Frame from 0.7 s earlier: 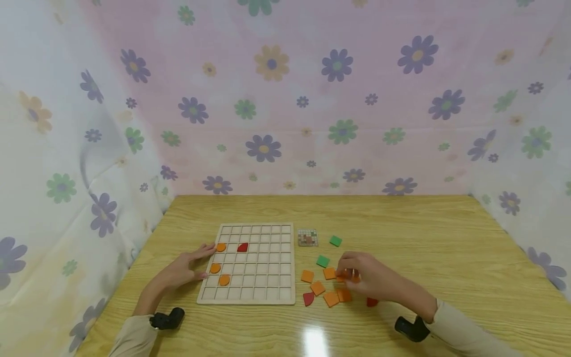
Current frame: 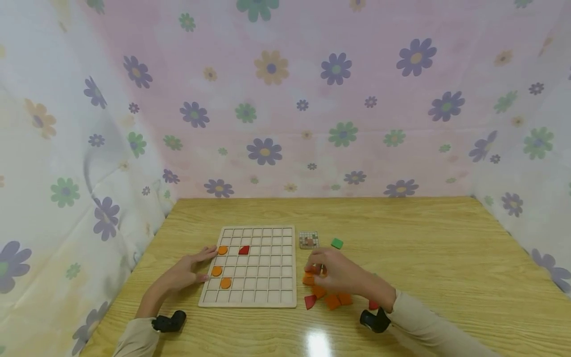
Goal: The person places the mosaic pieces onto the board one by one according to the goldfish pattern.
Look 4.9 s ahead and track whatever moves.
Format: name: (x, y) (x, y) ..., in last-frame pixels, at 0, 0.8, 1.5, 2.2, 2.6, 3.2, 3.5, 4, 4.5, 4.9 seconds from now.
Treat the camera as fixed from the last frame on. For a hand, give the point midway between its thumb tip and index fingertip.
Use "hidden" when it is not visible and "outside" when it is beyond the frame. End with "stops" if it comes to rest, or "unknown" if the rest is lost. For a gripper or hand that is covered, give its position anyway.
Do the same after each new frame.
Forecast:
orange square tile: (311, 273) (280, 269) (259, 261) (244, 261) stops
right hand: (315, 276) (283, 274) (261, 265) (245, 264) (245, 264) (245, 266) (252, 268) (272, 271) (292, 266) (321, 267)

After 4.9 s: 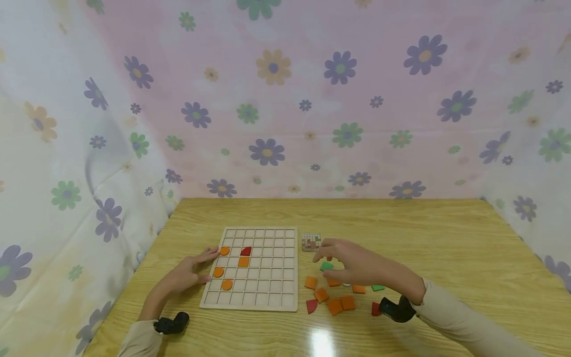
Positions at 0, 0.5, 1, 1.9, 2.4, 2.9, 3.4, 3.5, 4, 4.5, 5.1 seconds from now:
white round eye tile: (346, 285) (346, 285) (346, 280) (343, 287) (342, 290) (342, 287) (319, 274) (311, 274) (282, 270) (264, 270) (248, 270)
right hand: (323, 272) (345, 279) (347, 283) (354, 287) (346, 293) (344, 291) (322, 278) (315, 278) (283, 275) (265, 275) (249, 276)

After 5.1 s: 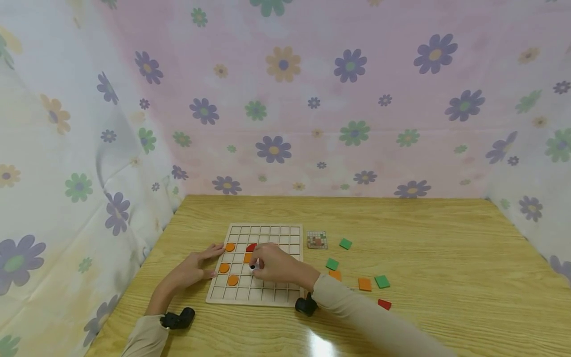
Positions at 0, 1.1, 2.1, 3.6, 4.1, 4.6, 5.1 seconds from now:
red quarter-circle tile: (385, 304) (385, 304) (385, 304) (385, 304) (384, 305) (384, 306) (379, 315)
right hand: (255, 272) (248, 273) (255, 272) (342, 287) (370, 302) (386, 317) (382, 322)

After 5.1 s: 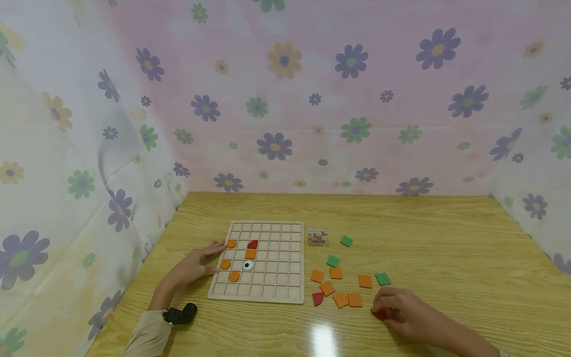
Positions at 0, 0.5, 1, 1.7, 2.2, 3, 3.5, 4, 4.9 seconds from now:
red quarter-circle tile: (379, 312) (376, 310) (356, 299) (322, 290) (299, 286) (257, 280) (247, 277) stops
right hand: (382, 319) (379, 317) (360, 305) (324, 296) (302, 292) (258, 285) (251, 284) (251, 283) (259, 282)

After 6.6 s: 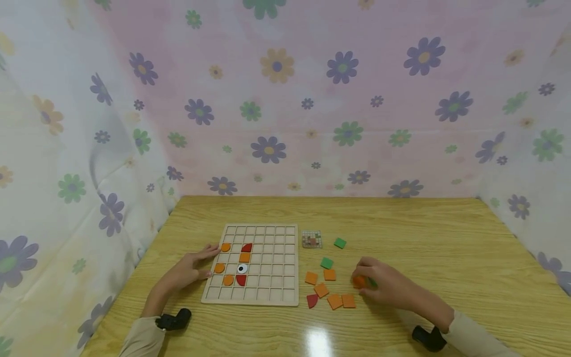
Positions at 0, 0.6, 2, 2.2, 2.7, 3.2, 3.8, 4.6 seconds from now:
orange square tile: (360, 282) (358, 282) (321, 273) (314, 272) (298, 274) (281, 275) (259, 279) (252, 281)
right hand: (361, 290) (360, 288) (321, 279) (314, 278) (297, 279) (280, 282) (261, 284) (254, 286)

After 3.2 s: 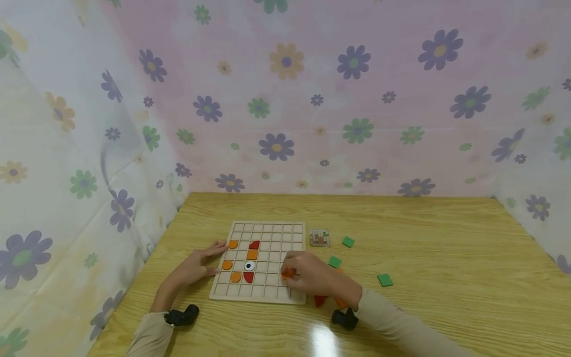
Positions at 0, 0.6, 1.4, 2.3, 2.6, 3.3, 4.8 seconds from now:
orange square tile: (288, 274) (266, 277) (259, 279) stops
right hand: (288, 280) (268, 282) (261, 284) (310, 293) (328, 295) (358, 306) (354, 301)

